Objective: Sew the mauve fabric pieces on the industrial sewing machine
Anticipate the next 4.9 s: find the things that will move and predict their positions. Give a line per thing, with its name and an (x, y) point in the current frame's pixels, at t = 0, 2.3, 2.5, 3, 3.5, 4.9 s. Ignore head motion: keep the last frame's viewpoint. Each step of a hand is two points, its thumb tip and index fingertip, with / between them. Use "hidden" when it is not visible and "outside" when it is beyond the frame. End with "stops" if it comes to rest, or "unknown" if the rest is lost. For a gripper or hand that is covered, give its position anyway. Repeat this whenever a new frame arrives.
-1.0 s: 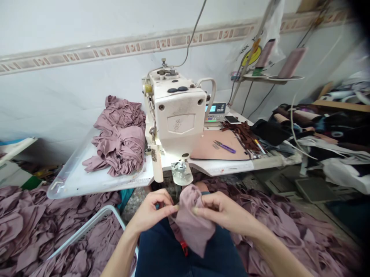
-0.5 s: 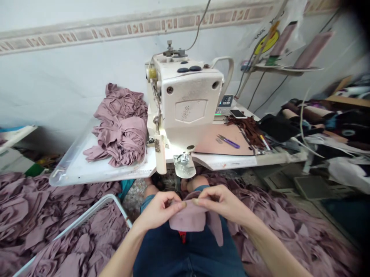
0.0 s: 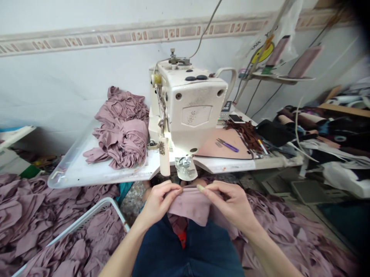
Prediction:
mauve fabric piece: (191, 206) (240, 219) hidden hidden hidden hidden
mauve fabric piece: hidden (122, 155) (154, 201) (187, 230) (185, 228) (188, 191)
left hand: (179, 189)/(183, 192) (134, 168)/(130, 170) (178, 231)/(173, 230) (176, 233)/(169, 237) (187, 213)/(182, 219) (179, 164)/(173, 169)
right hand: (202, 188)/(205, 198) (224, 207)/(227, 210) (198, 208)/(197, 216) (197, 221)/(202, 225) (189, 218)/(193, 220) (196, 165)/(199, 174)

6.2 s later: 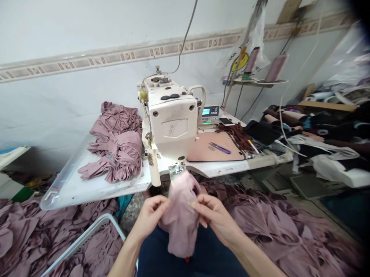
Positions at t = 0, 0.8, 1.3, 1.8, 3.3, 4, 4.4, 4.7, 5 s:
mauve fabric piece: (182, 213) (188, 232) (185, 212) (184, 194) (238, 222) hidden hidden hidden hidden
mauve fabric piece: hidden hidden hidden hidden (118, 198) (182, 230) (190, 250) (191, 236) (184, 225)
left hand: (171, 204)/(171, 211) (180, 213)/(182, 204) (174, 192)/(177, 198) (172, 174)/(166, 178) (108, 193)/(104, 197) (182, 236)/(179, 212) (185, 235)/(182, 240) (182, 222)/(176, 223) (178, 211)/(182, 207)
right hand: (194, 200)/(199, 208) (192, 205)/(198, 216) (192, 187)/(193, 194) (191, 171)/(192, 176) (236, 203)/(239, 201) (179, 216)/(181, 217) (190, 251)/(193, 244) (191, 221)/(196, 226) (190, 208)/(197, 217)

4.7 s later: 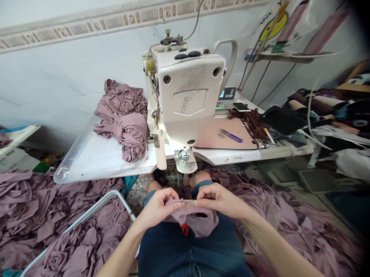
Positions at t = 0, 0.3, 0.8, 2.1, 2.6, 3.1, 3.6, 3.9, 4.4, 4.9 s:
mauve fabric piece: (194, 217) (187, 207) (186, 203) (188, 176) (175, 184) (181, 191) (198, 236) (193, 210) (189, 192) (189, 181)
left hand: (185, 204)/(178, 204) (182, 194)/(186, 191) (175, 189)/(181, 191) (180, 153)/(172, 159) (165, 170)/(162, 175) (170, 182)/(166, 190) (197, 231)/(190, 232) (184, 194)/(186, 187) (178, 176)/(181, 182) (179, 160)/(172, 162)
right hand: (194, 204)/(199, 208) (194, 192)/(201, 200) (194, 186)/(199, 197) (198, 154)/(200, 162) (207, 175)/(206, 190) (186, 193)/(191, 204) (199, 228)/(202, 231) (197, 190)/(202, 200) (199, 173)/(199, 179) (199, 157)/(200, 164)

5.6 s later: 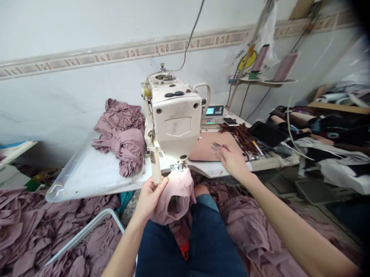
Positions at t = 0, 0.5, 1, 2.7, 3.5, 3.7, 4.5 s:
purple thread snips: (220, 147) (225, 146) (221, 190) (222, 152) stops
bundle of mauve fabric pieces: (128, 152) (128, 152) (128, 152) (126, 151) (119, 158) (120, 158) (121, 161)
left hand: (169, 179)/(165, 182) (170, 178)/(168, 184) (171, 179)/(167, 185) (135, 166)/(123, 162) (118, 173)/(120, 172) (127, 165)/(127, 165) (181, 248)/(176, 249)
right hand: (218, 154)/(216, 149) (226, 147)/(224, 146) (212, 198)/(212, 193) unknown

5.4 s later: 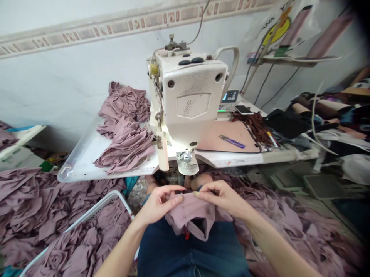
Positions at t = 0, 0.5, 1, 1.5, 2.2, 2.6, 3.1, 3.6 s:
mauve fabric piece: (191, 214) (189, 194) (190, 185) (192, 177) (178, 181) (202, 217) (198, 210) (194, 191)
left hand: (182, 198)/(185, 190) (179, 181)/(181, 185) (181, 164)/(175, 166) (181, 155)/(176, 161) (167, 171)/(167, 177) (186, 209)/(182, 200) (188, 195)/(188, 189) (183, 174)/(182, 182)
right hand: (196, 194)/(202, 202) (198, 179)/(198, 186) (201, 162)/(203, 170) (203, 156)/(201, 161) (178, 186)/(176, 189) (196, 224)/(210, 233) (201, 192)/(205, 202) (202, 172)/(200, 178)

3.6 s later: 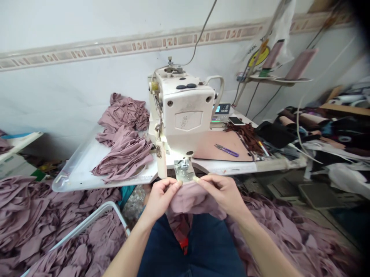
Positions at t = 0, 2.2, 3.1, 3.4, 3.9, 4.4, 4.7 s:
mauve fabric piece: (192, 199) (243, 220) hidden hidden hidden hidden hidden
mauve fabric piece: hidden hidden (154, 178) (183, 227) (199, 223) (184, 217) (185, 206)
bundle of mauve fabric pieces: (125, 155) (129, 149) stops
left hand: (181, 183)/(180, 190) (128, 143)/(119, 139) (160, 184)/(163, 191) (176, 200)/(177, 200) (187, 219)/(185, 230) (180, 203)/(183, 200) (176, 194)/(179, 199)
right hand: (198, 180)/(197, 187) (234, 220)/(235, 224) (176, 231)/(182, 245) (172, 218)/(172, 223) (190, 224)/(193, 225) (193, 202)/(198, 216) (196, 195)/(196, 206)

